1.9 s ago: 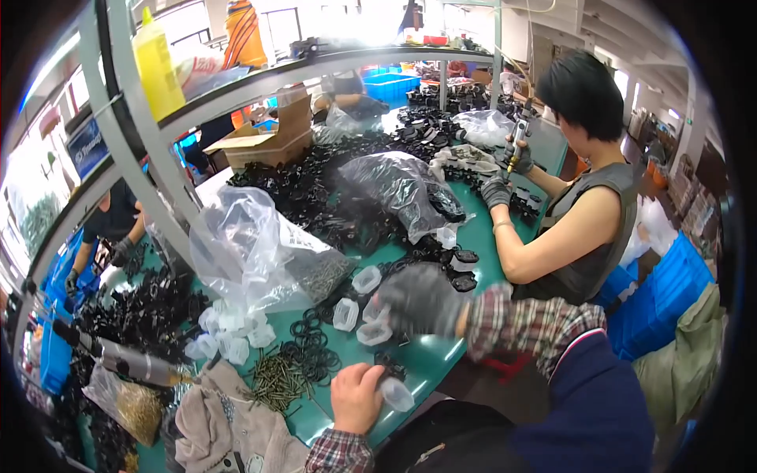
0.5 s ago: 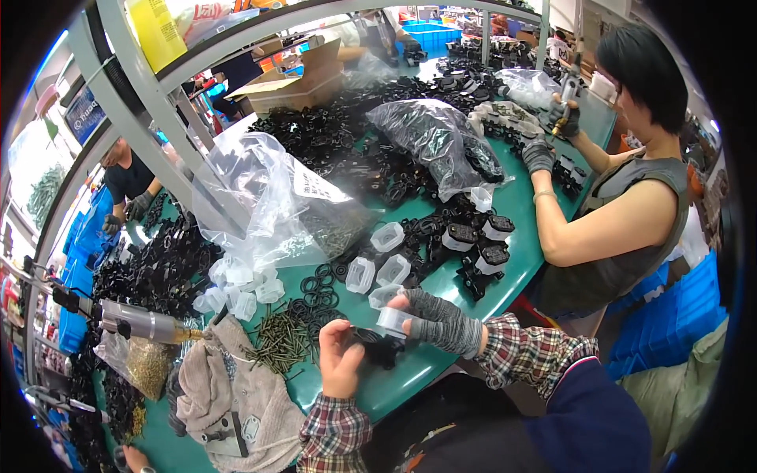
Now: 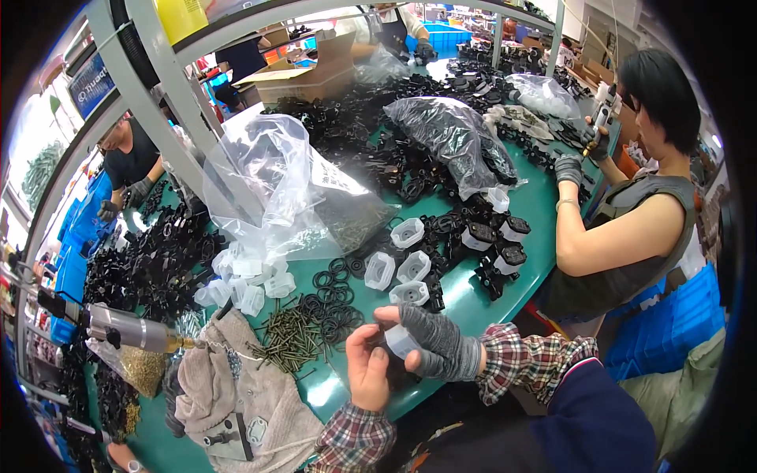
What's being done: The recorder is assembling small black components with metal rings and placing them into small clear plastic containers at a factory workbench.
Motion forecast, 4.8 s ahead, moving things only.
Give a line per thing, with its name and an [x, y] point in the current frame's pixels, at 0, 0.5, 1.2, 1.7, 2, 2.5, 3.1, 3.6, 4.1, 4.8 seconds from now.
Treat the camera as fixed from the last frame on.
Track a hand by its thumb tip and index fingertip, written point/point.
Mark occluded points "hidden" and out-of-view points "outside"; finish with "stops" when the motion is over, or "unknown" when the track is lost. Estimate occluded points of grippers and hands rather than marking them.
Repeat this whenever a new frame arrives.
clear plastic cup: [401, 341] [404, 353] [387, 348] [411, 340] [409, 305] [406, 255] hidden hidden hidden [397, 257]
black plastic base: [394, 364] [387, 375] [405, 364] [463, 322] [476, 302] hidden hidden hidden hidden hidden
black plastic base: hidden hidden hidden hidden hidden hidden hidden hidden [440, 190] [409, 315]
black plastic base: hidden hidden hidden hidden hidden hidden hidden hidden [393, 198] [340, 318]
clear cup on black base: [378, 271] [378, 271] [378, 271] [378, 271] [378, 271] [418, 240] [431, 217] [421, 222] [412, 227] [412, 227]
clear cup on black base: [413, 267] [413, 267] [413, 267] [413, 267] [413, 267] [432, 258] [449, 232] [437, 238] [427, 244] [427, 244]
clear cup on black base: [409, 293] [409, 293] [409, 293] [409, 293] [416, 289] [430, 276] hidden hidden [428, 270] [428, 270]
left hand: [377, 350]/[367, 324] [370, 363]/[362, 340] [377, 345]/[383, 330] [464, 343]/[454, 318] [463, 315]/[474, 285] [470, 285]/[486, 248] [487, 237]/[494, 205] [473, 191]/[465, 176] [433, 208]/[434, 175] [402, 339]/[391, 309]
right hand: [397, 365]/[379, 317] [374, 308]/[352, 307] [407, 336]/[398, 308] [528, 261]/[519, 220] [531, 274]/[529, 233] [530, 240]/[523, 213] [538, 227]/[525, 202] [481, 158]/[474, 152] [453, 162]/[453, 158] [458, 183]/[464, 171]

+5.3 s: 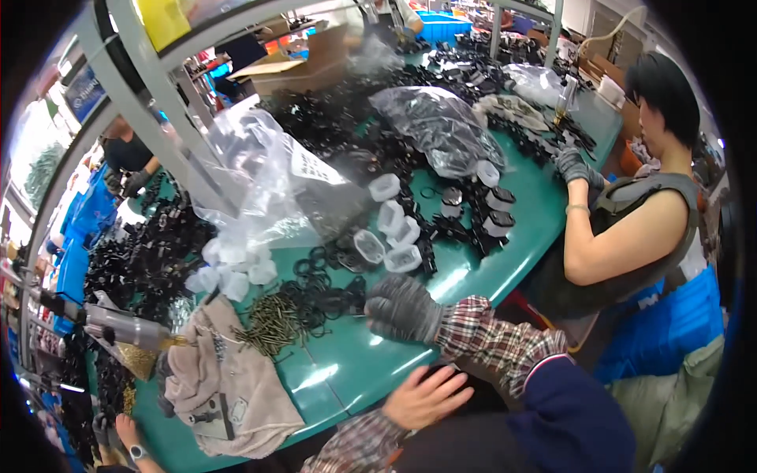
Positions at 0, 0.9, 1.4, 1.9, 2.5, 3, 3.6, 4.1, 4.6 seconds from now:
black plastic base: [372, 314] [378, 331] [362, 344] [347, 337] [356, 346] [345, 338] [351, 342] [349, 340] [357, 344]
left hand: [451, 401]/[456, 385] [358, 348]/[342, 327] [364, 364]/[345, 331] [333, 345]/[320, 330] [353, 354]/[340, 337] [340, 348]/[328, 331] [351, 354]/[340, 332] [345, 348]/[345, 332] [309, 345]/[292, 323]
right hand: [375, 327]/[374, 310] [430, 185]/[431, 186] [409, 187]/[407, 189] [423, 180]/[424, 178] [371, 352]/[368, 339] [356, 340]/[357, 330] [368, 344]/[360, 336] [370, 346]/[359, 329] [324, 311]/[323, 286]

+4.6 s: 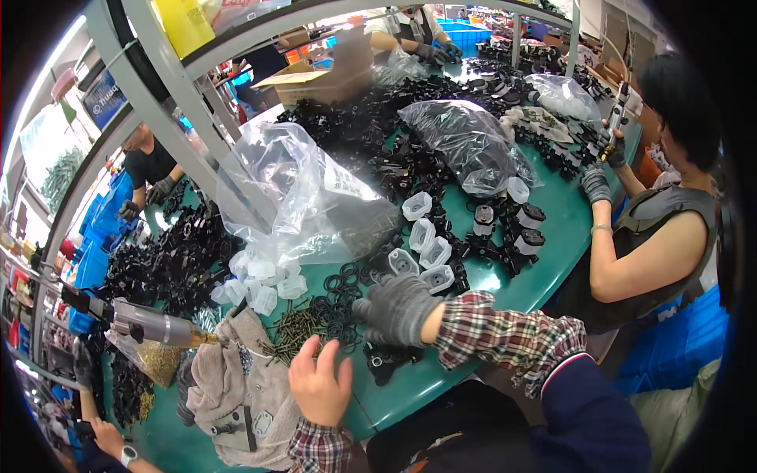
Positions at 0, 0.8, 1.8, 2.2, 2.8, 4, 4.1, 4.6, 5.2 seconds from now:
black plastic base: [392, 359] [392, 359] [392, 359] [392, 359] [392, 359] [392, 359] [392, 361] [393, 376] [392, 375]
black plastic base: [380, 313] [380, 313] [370, 319] [372, 315] [356, 330] hidden hidden [357, 340] [354, 344]
clear plastic cup: hidden hidden hidden hidden hidden [377, 329] [394, 338] [394, 363] [402, 363]
left hand: [351, 360]/[336, 339] [343, 312]/[339, 302] [363, 331]/[356, 305] [358, 329]/[365, 317] [236, 329]/[231, 322] [378, 389]/[350, 356] [383, 382]/[358, 349] [384, 390]/[363, 362] [377, 393]/[352, 374]
right hand: [368, 327]/[367, 302] [359, 309]/[356, 296] [384, 322]/[380, 313] [391, 327]/[381, 311] [366, 344]/[354, 324] [369, 350]/[349, 332] [388, 359]/[374, 348] [375, 381]/[363, 353] [332, 359]/[324, 334]

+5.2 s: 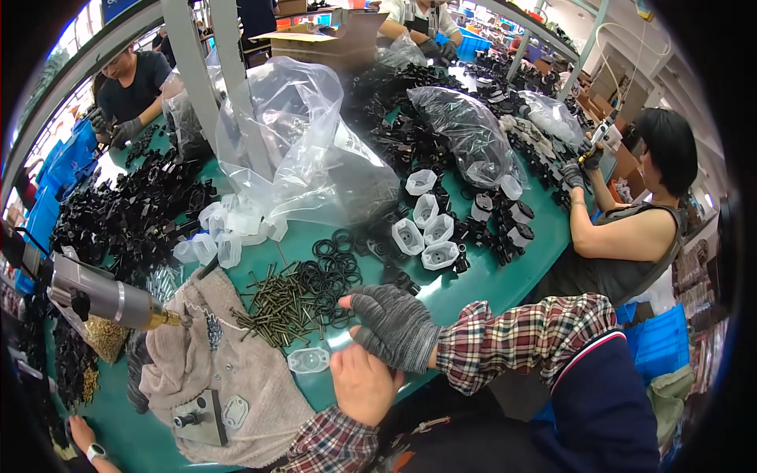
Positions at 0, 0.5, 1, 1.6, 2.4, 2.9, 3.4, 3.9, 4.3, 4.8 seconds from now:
clear plastic cup: [407, 236] [407, 236] [407, 236] [407, 236] [407, 236] [407, 236] [407, 236] [407, 236] [418, 229] [451, 213]
black plastic base: [389, 356] [388, 355] [388, 355] [388, 355] [388, 355] [388, 355] [388, 355] [396, 356] [466, 292] [500, 254]
black plastic base: [414, 303] [410, 307] [438, 275] [410, 293] [395, 305] [398, 299] hidden hidden hidden hidden
clear plastic cup: [309, 361] [306, 368] [407, 282] [391, 288] [385, 298] [388, 293] [397, 289] [406, 285] [437, 258] [467, 235]
clear cup on black base: [426, 210] [426, 210] [426, 210] [426, 210] [426, 210] [426, 210] [426, 210] [426, 210] [426, 210] [458, 192]
clear cup on black base: [439, 229] [439, 229] [439, 229] [439, 229] [439, 229] [439, 229] [439, 229] [439, 229] [439, 229] [477, 201]
clear cup on black base: [440, 255] [440, 255] [440, 255] [440, 255] [440, 255] [440, 255] [440, 255] [440, 255] [470, 240] [498, 216]
left hand: [397, 372]/[374, 350] [314, 394]/[303, 378] [421, 301]/[415, 278] [404, 298]/[390, 267] [392, 304]/[378, 271] [389, 302]/[375, 255] [402, 300]/[383, 264] [443, 303]/[439, 262] [472, 269]/[474, 228] [504, 238]/[501, 199]
right hand: [355, 331]/[347, 299] [424, 294]/[416, 252] [454, 276]/[439, 236] [417, 285]/[399, 249] [394, 307]/[378, 280] [340, 277]/[326, 228] [336, 264]/[333, 221] [448, 363]/[450, 339] [519, 278]/[519, 269] [532, 232]/[532, 225]

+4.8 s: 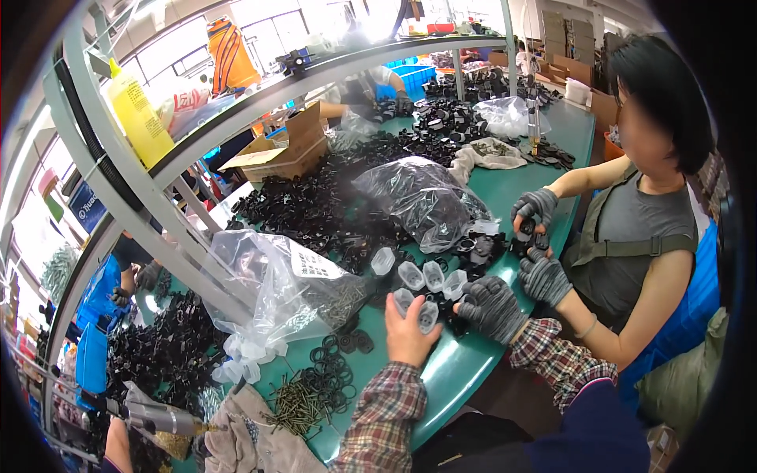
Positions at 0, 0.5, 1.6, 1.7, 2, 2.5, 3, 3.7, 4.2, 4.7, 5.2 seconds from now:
black plastic base: hidden hidden hidden hidden hidden [343, 310] [368, 425] [348, 403] stops
black plastic base: hidden hidden hidden hidden hidden [343, 271] [395, 397] [401, 410] [390, 425] [375, 429] [375, 429]
left hand: [437, 326]/[420, 295] [385, 302]/[374, 280] [350, 248]/[334, 233] [340, 230]/[323, 223] [341, 237]/[328, 226] [347, 310]/[340, 292] [366, 446]/[356, 426] [382, 427]/[361, 411] [375, 452]/[366, 436] [322, 447]/[316, 433] [311, 425]/[300, 414]
right hand: [463, 313]/[460, 306] [444, 306]/[441, 283] [351, 239]/[347, 222] [350, 235]/[346, 220] [349, 234]/[348, 222] [344, 274]/[337, 246] [396, 417]/[380, 389] [387, 409]/[404, 401] [384, 427]/[373, 418] [333, 378]/[325, 373] [335, 375]/[332, 370]

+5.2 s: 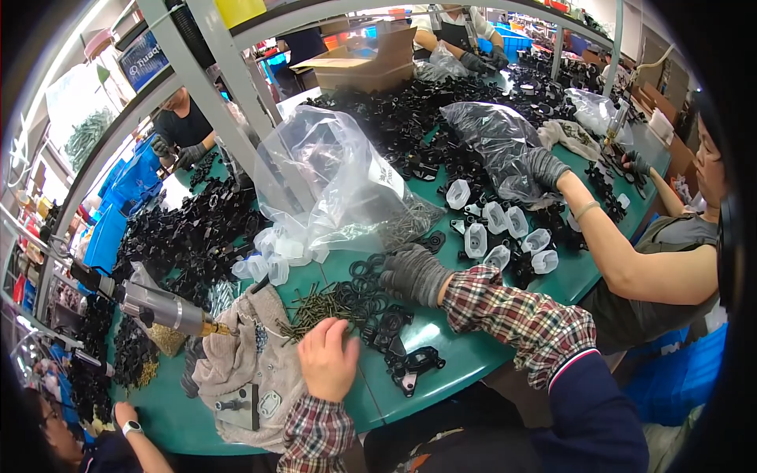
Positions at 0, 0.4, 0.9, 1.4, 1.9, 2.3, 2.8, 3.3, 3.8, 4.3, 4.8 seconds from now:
black plastic base: [415, 368] [415, 368] [415, 368] [415, 368] [415, 368] [411, 376] [399, 367] [410, 368] [418, 360] [409, 376] [409, 376]
left hand: [351, 341]/[344, 324] [381, 350]/[371, 329] [372, 345]/[378, 324] [372, 337]/[380, 316] [359, 359]/[350, 338] [387, 421]/[380, 403] [397, 385]/[403, 369] [408, 400]/[410, 384] [424, 374]/[422, 361] [238, 393]/[232, 384] [273, 414]/[263, 403]
right hand: [392, 288]/[389, 283] [401, 322]/[394, 314] [402, 325]/[393, 319] [403, 325]/[394, 314] [362, 280]/[359, 276] [358, 315]/[357, 308] [420, 365]/[417, 357] [431, 371]/[421, 363] [437, 357]/[433, 344] [407, 285]/[408, 266] [444, 317]/[442, 305]

